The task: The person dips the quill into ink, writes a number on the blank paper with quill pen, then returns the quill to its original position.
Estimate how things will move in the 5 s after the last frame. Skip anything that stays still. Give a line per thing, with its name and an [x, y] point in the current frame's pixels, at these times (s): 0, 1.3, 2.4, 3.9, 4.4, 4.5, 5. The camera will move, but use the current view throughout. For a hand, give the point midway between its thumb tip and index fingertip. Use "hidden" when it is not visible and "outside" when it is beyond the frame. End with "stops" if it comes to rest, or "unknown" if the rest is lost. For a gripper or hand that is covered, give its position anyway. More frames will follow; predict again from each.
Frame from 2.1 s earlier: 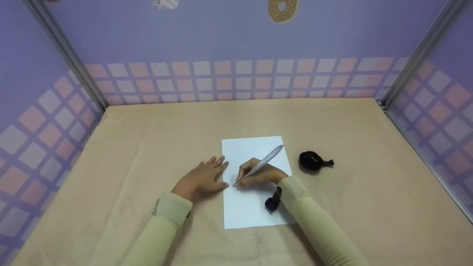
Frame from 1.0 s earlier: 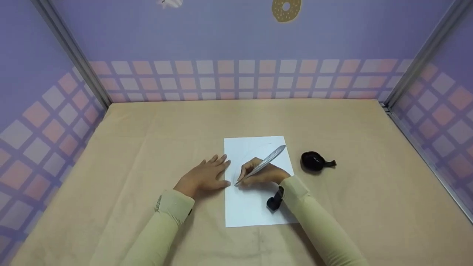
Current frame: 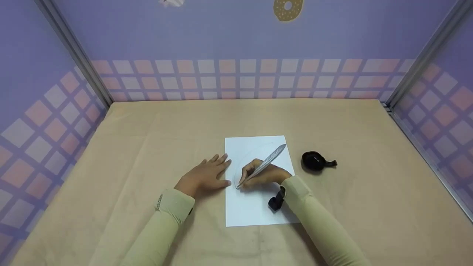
silver-gray quill pen: [262, 166] [265, 170] [271, 175] [279, 176] [284, 176] [285, 176] [291, 175]
right hand: [240, 183] [245, 190] [252, 197] [262, 200] [269, 201] [269, 201] [276, 199]

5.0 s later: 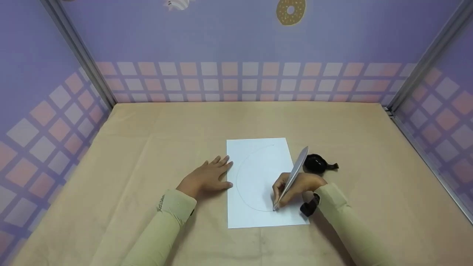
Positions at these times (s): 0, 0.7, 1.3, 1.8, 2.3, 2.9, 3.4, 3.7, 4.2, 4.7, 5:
silver-gray quill pen: [292, 177] [298, 173] [301, 168] [302, 164] [302, 161] [302, 158] [301, 158] [301, 157] [301, 155] stops
right hand: [277, 202] [284, 198] [286, 193] [288, 187] [287, 185] [286, 182] [285, 179] [285, 179] [282, 176] [278, 172] [276, 171]

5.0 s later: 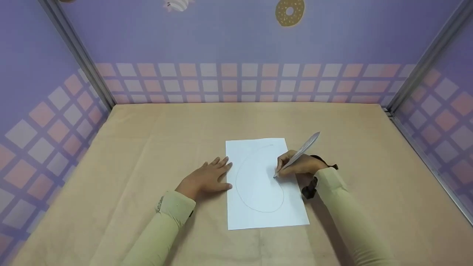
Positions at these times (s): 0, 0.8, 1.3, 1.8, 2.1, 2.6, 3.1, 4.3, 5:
silver-gray quill pen: [298, 154] [294, 154] [292, 154] [290, 154] [289, 154] [288, 154] stops
right hand: [275, 173] [271, 171] [268, 170] [266, 170] [266, 169] [264, 169] stops

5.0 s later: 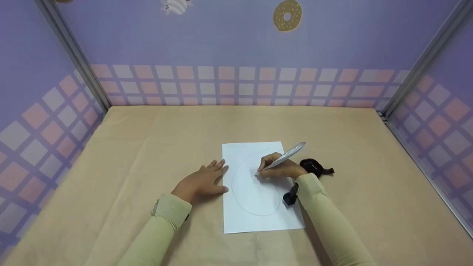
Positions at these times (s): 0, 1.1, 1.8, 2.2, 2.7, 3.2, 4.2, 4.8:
silver-gray quill pen: [282, 158] [275, 159] [271, 160] [271, 160] [270, 161] [268, 161] [265, 162] [263, 162]
right hand: [258, 172] [251, 172] [248, 173] [248, 174] [247, 174] [245, 175] [242, 176] [240, 176]

